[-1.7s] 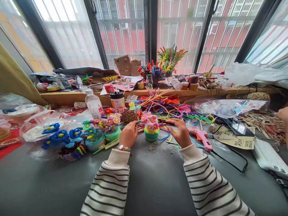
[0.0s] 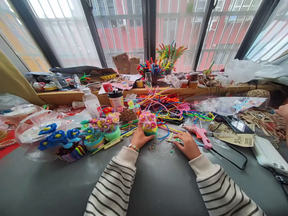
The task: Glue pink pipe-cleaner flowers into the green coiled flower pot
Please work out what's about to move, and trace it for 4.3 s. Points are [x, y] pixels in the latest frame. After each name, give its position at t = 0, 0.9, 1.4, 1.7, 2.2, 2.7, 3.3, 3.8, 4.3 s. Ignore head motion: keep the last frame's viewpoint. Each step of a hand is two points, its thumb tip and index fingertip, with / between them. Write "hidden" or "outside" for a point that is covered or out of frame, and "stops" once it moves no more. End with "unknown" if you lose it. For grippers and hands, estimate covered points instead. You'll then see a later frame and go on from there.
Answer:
pink hot glue gun: [201, 134] [201, 134] [201, 134] [201, 134] [201, 134] [199, 133] [202, 126] [196, 119] [199, 116]
left hand: [153, 135]/[142, 120] [150, 134]/[137, 119] [151, 133]/[137, 120] [151, 134]/[138, 120] [151, 134]/[138, 121] [151, 134]/[140, 121] [151, 134]/[139, 120] [175, 133]/[176, 129] [189, 133]/[185, 127]
right hand: [173, 139]/[172, 138] [200, 131]/[202, 124] [218, 131]/[218, 128] [194, 134]/[202, 135] [205, 137]/[206, 138] [198, 136]/[205, 135] [198, 130]/[205, 129] [192, 122]/[193, 124] [195, 121]/[194, 124]

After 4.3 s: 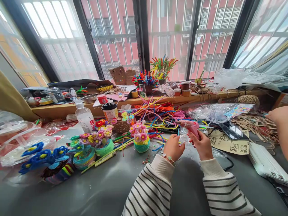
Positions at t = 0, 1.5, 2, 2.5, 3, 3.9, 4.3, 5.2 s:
small metal scissors: [174, 154] [174, 154] [174, 154] [174, 154] [177, 155] [185, 155] [179, 152] [179, 152]
left hand: [184, 145]/[180, 138] [194, 171]/[177, 150] [161, 152]/[164, 150] [158, 144]/[160, 142] [176, 152]/[176, 153] [181, 162]/[177, 151] stops

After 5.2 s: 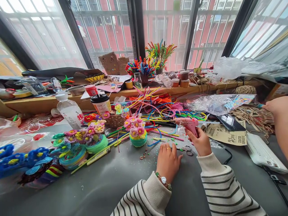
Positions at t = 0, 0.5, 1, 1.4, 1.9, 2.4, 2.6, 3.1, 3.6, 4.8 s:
pink hot glue gun: [189, 124] [187, 126] [185, 125] [185, 125] [176, 129] stops
left hand: [181, 156]/[174, 144] [156, 144]/[153, 131] [155, 142]/[152, 133] [154, 141]/[143, 126] [118, 128]/[104, 120] [124, 137]/[116, 124] [132, 142]/[127, 126] [143, 142]/[145, 135] [148, 136]/[150, 135] [148, 136]/[149, 137]
right hand: [185, 129]/[188, 130] [181, 133]/[187, 130] [179, 135]/[186, 128] [179, 134]/[185, 128] [172, 138]/[177, 133] stops

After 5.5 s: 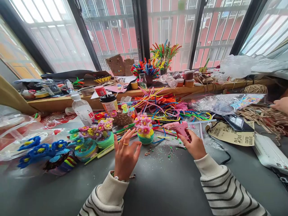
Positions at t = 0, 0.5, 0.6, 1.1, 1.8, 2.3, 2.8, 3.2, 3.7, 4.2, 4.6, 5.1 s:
left hand: [141, 144]/[141, 145] [143, 149]/[144, 150] [143, 149]/[144, 149] [146, 141]/[148, 138] [155, 134]/[156, 136] [154, 133]/[155, 136] [155, 134]/[157, 134] [154, 133]/[156, 135] [153, 132]/[154, 134] [138, 135]/[139, 135] [127, 139]/[127, 138] [123, 137]/[123, 141]
right hand: [179, 134]/[182, 131] [181, 134]/[181, 133] [180, 135]/[181, 133] [180, 137]/[182, 130] [181, 138]/[181, 131] [181, 139]/[181, 130] [181, 138]/[182, 130] [180, 138]/[181, 130] [180, 138]/[180, 129] [181, 138]/[181, 130] [179, 139]/[181, 132] [179, 140]/[181, 133]

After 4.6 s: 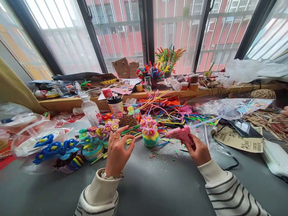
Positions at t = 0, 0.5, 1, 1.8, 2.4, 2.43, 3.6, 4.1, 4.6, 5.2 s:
pink hot glue gun: [182, 134] [182, 135] [183, 135] [183, 135] [183, 133] [184, 133] [185, 129] [183, 123] [181, 127] [177, 128]
left hand: [133, 139]/[134, 139] [129, 138]/[129, 141] [129, 138]/[129, 140] [134, 144]/[135, 146] [134, 140]/[131, 131] [136, 140]/[131, 130] [154, 137]/[142, 123] [155, 140]/[142, 124] [154, 140]/[140, 124] [154, 140]/[140, 125]
right hand: [185, 141]/[186, 134] [184, 143]/[186, 136] [185, 142]/[188, 135] [185, 142]/[188, 135] [186, 140]/[188, 135] [186, 140]/[188, 135] [186, 134]/[189, 131] [175, 132]/[186, 125] [180, 133]/[183, 131] [178, 134]/[180, 130]

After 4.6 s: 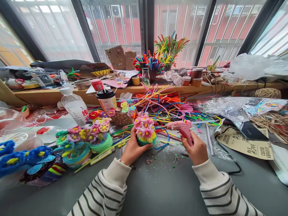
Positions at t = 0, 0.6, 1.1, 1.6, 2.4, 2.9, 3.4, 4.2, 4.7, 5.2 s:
green coiled pot with pink flowers: [145, 131] [145, 132] [146, 132] [146, 132] [145, 132] [145, 131] [145, 132] [125, 123] [125, 123] hidden
pink hot glue gun: [183, 128] [177, 130] [176, 131] [176, 131] [177, 131] [179, 129] [188, 126] [192, 131] [190, 134] [192, 136]
left hand: [151, 144]/[136, 125] [151, 144]/[135, 125] [152, 144]/[135, 125] [152, 145]/[136, 125] [152, 144]/[135, 124] [151, 144]/[135, 125] [151, 145]/[136, 125] [136, 134]/[116, 122] [137, 134]/[116, 123] unknown
right hand: [182, 136]/[184, 133] [180, 138]/[181, 132] [179, 139]/[179, 133] [179, 139]/[183, 131] [181, 138]/[183, 131] [182, 138]/[185, 129] [182, 137]/[193, 127] [188, 135]/[194, 137] [187, 138]/[196, 135] [154, 141]/[154, 131]

